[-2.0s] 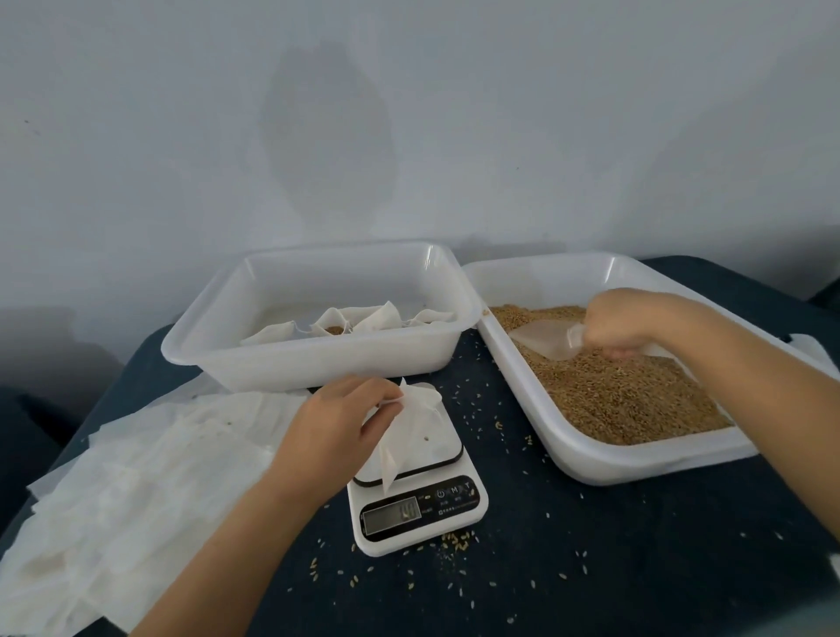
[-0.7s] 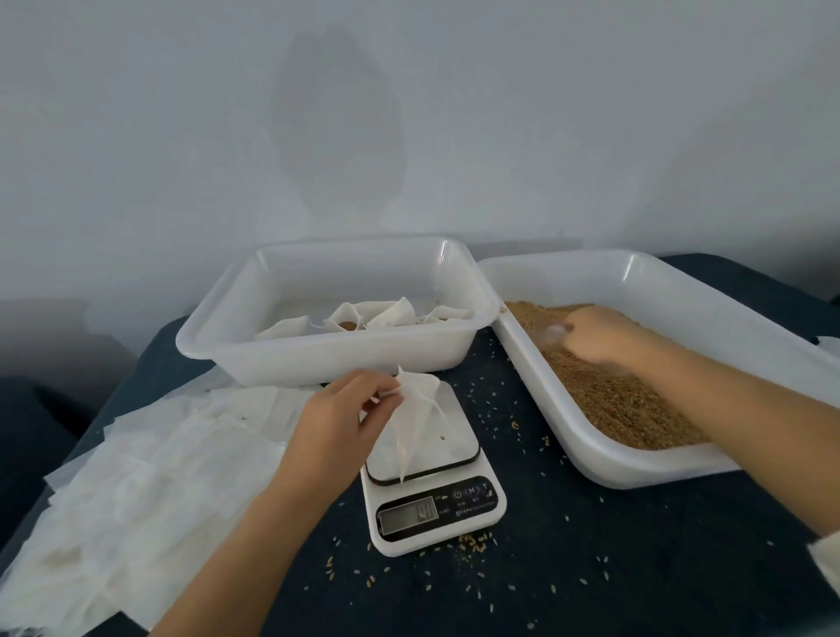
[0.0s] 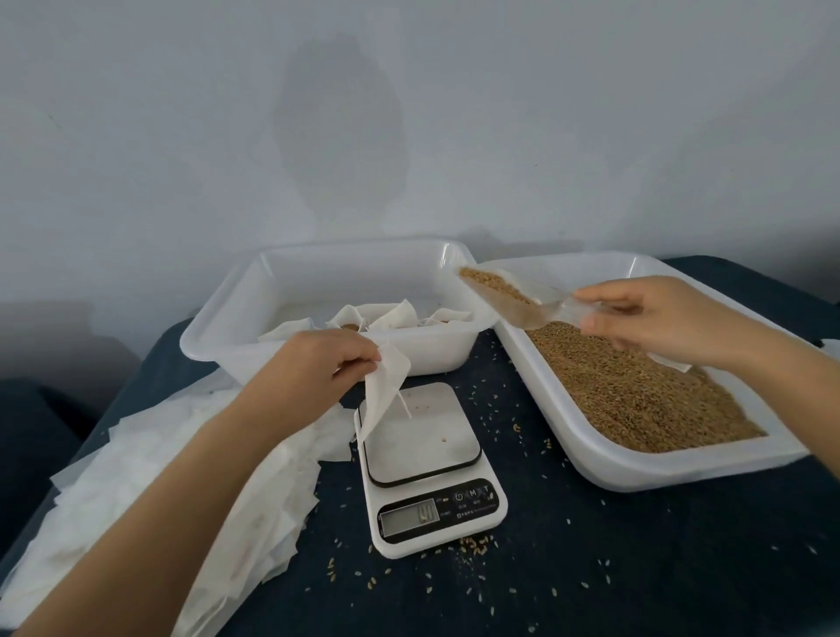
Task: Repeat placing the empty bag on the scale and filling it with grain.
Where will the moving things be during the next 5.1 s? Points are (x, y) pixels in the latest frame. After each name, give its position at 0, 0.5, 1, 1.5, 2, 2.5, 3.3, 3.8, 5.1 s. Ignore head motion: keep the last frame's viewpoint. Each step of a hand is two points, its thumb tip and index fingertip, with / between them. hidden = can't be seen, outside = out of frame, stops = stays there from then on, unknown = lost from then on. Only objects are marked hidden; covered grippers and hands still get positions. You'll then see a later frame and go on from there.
clear plastic scoop: (532, 303) (492, 381) (500, 383) (496, 375) (493, 371) (493, 368) (481, 377) (493, 335) (495, 330)
white drawstring bag: (383, 385) (390, 414) (396, 422) (398, 424) (400, 423) (401, 423) (392, 406) (408, 401) (416, 414)
left hand: (367, 360)/(377, 363) (390, 384)/(399, 378) (414, 386)/(420, 383) (416, 384)/(423, 383) (419, 381)/(426, 382) (417, 379)/(424, 380) (382, 364)/(384, 371) (409, 366)/(412, 361) (422, 391)/(389, 323)
right hand: (577, 322)/(565, 297) (549, 390)/(513, 363) (556, 387)/(523, 372) (548, 371)/(512, 360) (544, 360)/(508, 353) (543, 353)/(510, 345) (542, 393)/(512, 362) (535, 366)/(519, 331) (535, 368)/(530, 328)

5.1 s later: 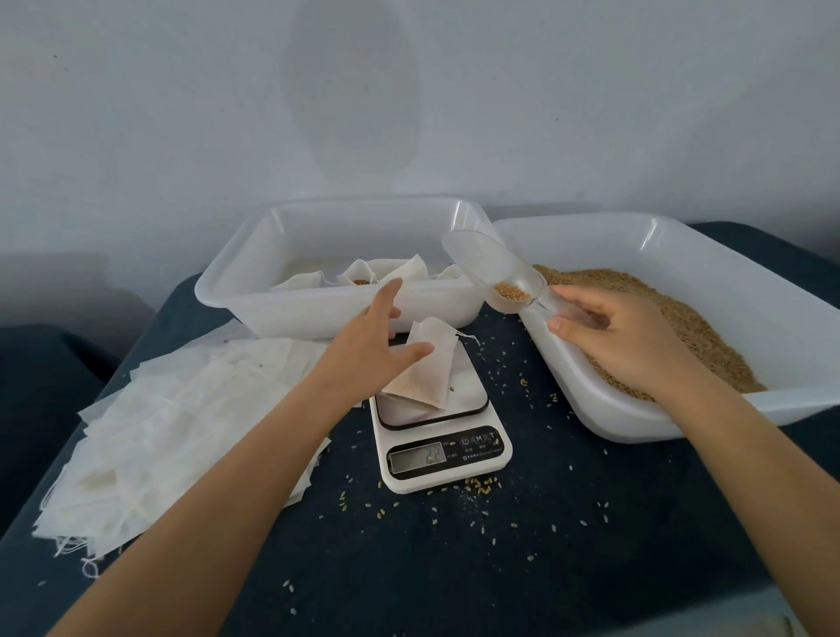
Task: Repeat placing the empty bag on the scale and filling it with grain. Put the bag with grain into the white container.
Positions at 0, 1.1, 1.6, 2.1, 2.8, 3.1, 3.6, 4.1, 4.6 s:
clear plastic scoop: (509, 280) (567, 275) (588, 325) stops
white drawstring bag: (427, 364) (427, 364) (427, 364) (426, 367) (398, 344) (370, 236) (334, 268) (339, 265) (345, 263)
left hand: (434, 341)/(402, 275) (425, 348)/(399, 292) (427, 353)/(400, 296) (397, 360)/(382, 314) (358, 360)/(356, 325) (334, 364)/(334, 335) (290, 381)/(286, 335) (283, 386)/(251, 337) (238, 387)/(240, 378)
right hand: (547, 321)/(543, 282) (587, 294)/(588, 273) (603, 336)/(617, 326) (415, 326)/(443, 323) (395, 329)/(406, 299) (357, 210)/(328, 188) (341, 250)/(326, 249) (308, 265)/(283, 265) (319, 394)/(296, 391)

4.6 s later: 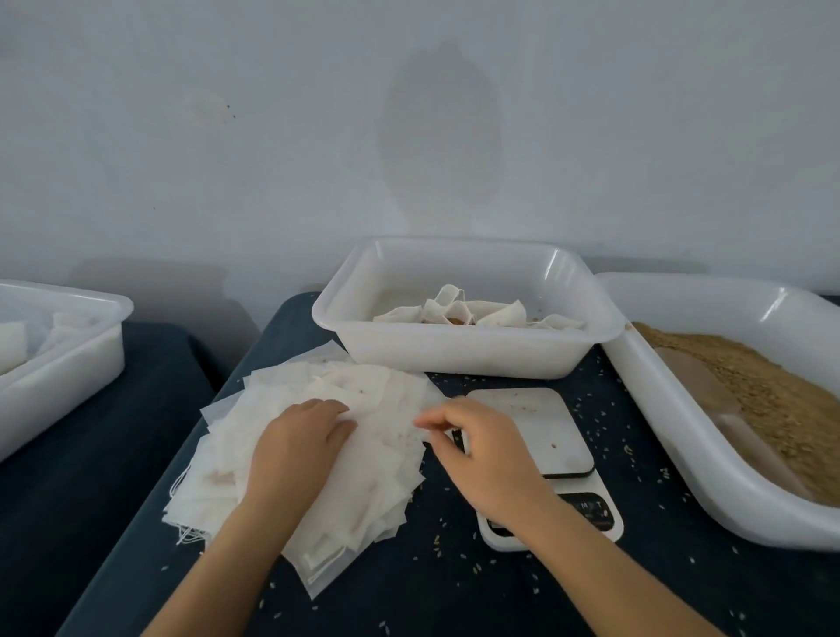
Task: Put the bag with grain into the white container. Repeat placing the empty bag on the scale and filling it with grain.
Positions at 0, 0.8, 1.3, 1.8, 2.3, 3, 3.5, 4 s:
white drawstring bag: (344, 410) (462, 435) (469, 436) (454, 417) (510, 400) (521, 409) (539, 424) (529, 415)
left hand: (345, 409)/(346, 401) (449, 441)/(424, 391) (454, 442)/(448, 430) (466, 412)/(476, 417) (512, 398)/(513, 378) (522, 386)/(516, 387) (542, 394)/(538, 396) (535, 387)/(529, 391)
right hand: (427, 430)/(407, 424) (481, 436)/(469, 420) (503, 417)/(523, 393) (462, 397)/(450, 414) (523, 373)/(516, 362) (642, 337)/(647, 352) (717, 404)/(747, 415) (740, 371)/(778, 392)

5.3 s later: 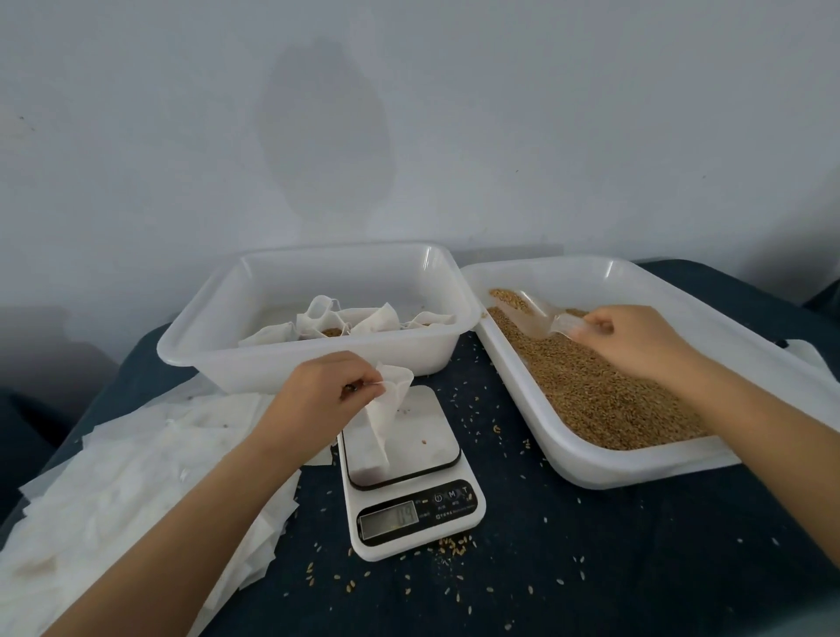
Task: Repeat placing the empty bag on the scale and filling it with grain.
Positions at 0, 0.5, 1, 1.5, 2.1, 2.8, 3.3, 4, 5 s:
clear plastic scoop: (535, 317) (464, 355) (461, 390) (462, 383) (458, 385) (451, 380) (445, 366) (417, 348) (538, 360)
white drawstring bag: (381, 418) (360, 410) (358, 420) (378, 414) (384, 419) (364, 438) (367, 434) (367, 430) (388, 424)
left hand: (381, 386)/(380, 391) (354, 387)/(362, 387) (367, 393)/(378, 388) (383, 394)/(393, 387) (388, 402)/(400, 392) (380, 399)/(391, 392) (378, 398)/(389, 391) (371, 388)/(382, 385) (408, 375)/(415, 375)
right hand: (568, 328)/(576, 332) (530, 367)/(512, 361) (526, 391)/(508, 387) (521, 367)/(508, 369) (506, 363)/(500, 361) (493, 358)/(486, 350) (486, 341)/(475, 330) (437, 310)/(435, 291) (545, 364)/(582, 388)

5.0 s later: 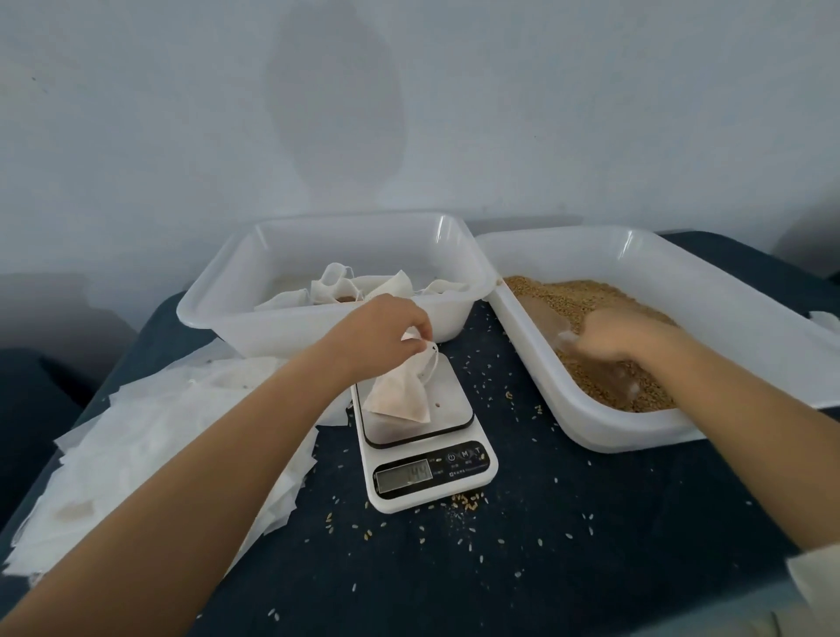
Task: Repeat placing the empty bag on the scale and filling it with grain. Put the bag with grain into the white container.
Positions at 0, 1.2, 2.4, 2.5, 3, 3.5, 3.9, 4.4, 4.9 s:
white drawstring bag: (404, 387) (407, 380) (427, 235) (426, 238) (416, 284) (410, 278) stops
white drawstring bag: hidden hidden hidden hidden hidden hidden (215, 464) (197, 471) (324, 422)
left hand: (424, 340)/(430, 340) (317, 408)/(334, 402) (324, 420)/(339, 393) (325, 422)/(342, 396) (328, 418)/(344, 397) (344, 402)/(349, 391) (206, 480)/(174, 429) (151, 445)/(168, 446) (288, 404)/(320, 394)
right hand: (560, 332)/(597, 357) (477, 380)/(476, 393) (420, 216)/(416, 214) (421, 222)/(418, 222) (414, 270)/(408, 271) (311, 329)/(302, 341) (431, 396)/(423, 400) (440, 394)/(433, 394) (346, 412)/(333, 404)

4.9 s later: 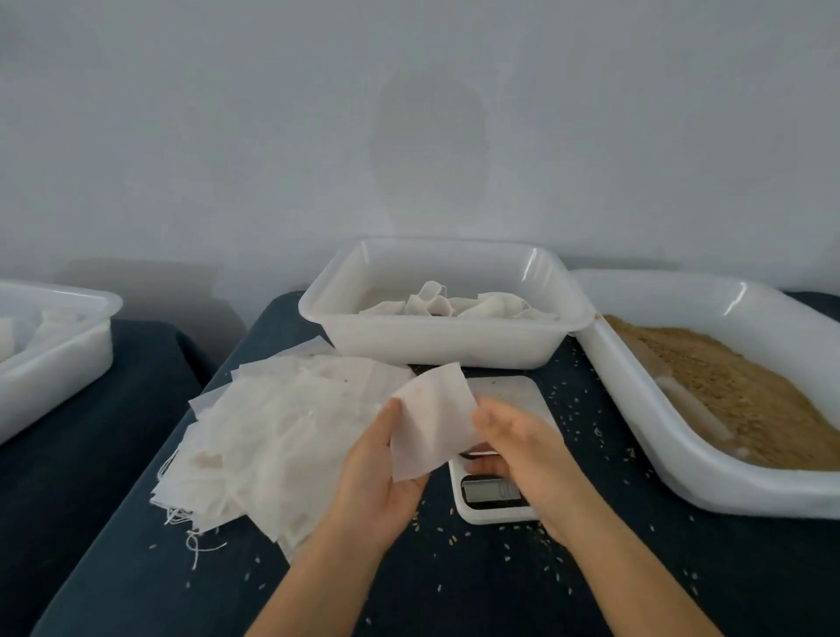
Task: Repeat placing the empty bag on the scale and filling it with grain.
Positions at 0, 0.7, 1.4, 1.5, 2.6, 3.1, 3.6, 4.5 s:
clear plastic scoop: (659, 374) (659, 374) (659, 374) (659, 374) (657, 367) (711, 371) (742, 397) (657, 345)
white drawstring bag: (432, 420) (480, 456) (499, 426) (497, 421) (524, 405) (533, 394) (537, 392) (521, 390)
left hand: (397, 399)/(424, 395) (456, 443)/(489, 419) (495, 444)/(470, 439) (491, 422)/(478, 421) (513, 394)/(517, 397) (523, 383)/(525, 386) (527, 383)/(530, 385) (506, 381)/(511, 379)
right hand: (464, 411)/(444, 404) (461, 432)/(489, 455) (498, 412)/(496, 421) (507, 403)/(510, 410) (664, 380)/(697, 401) (741, 357)/(765, 355) (769, 382)/(803, 378) (658, 343)/(683, 369)

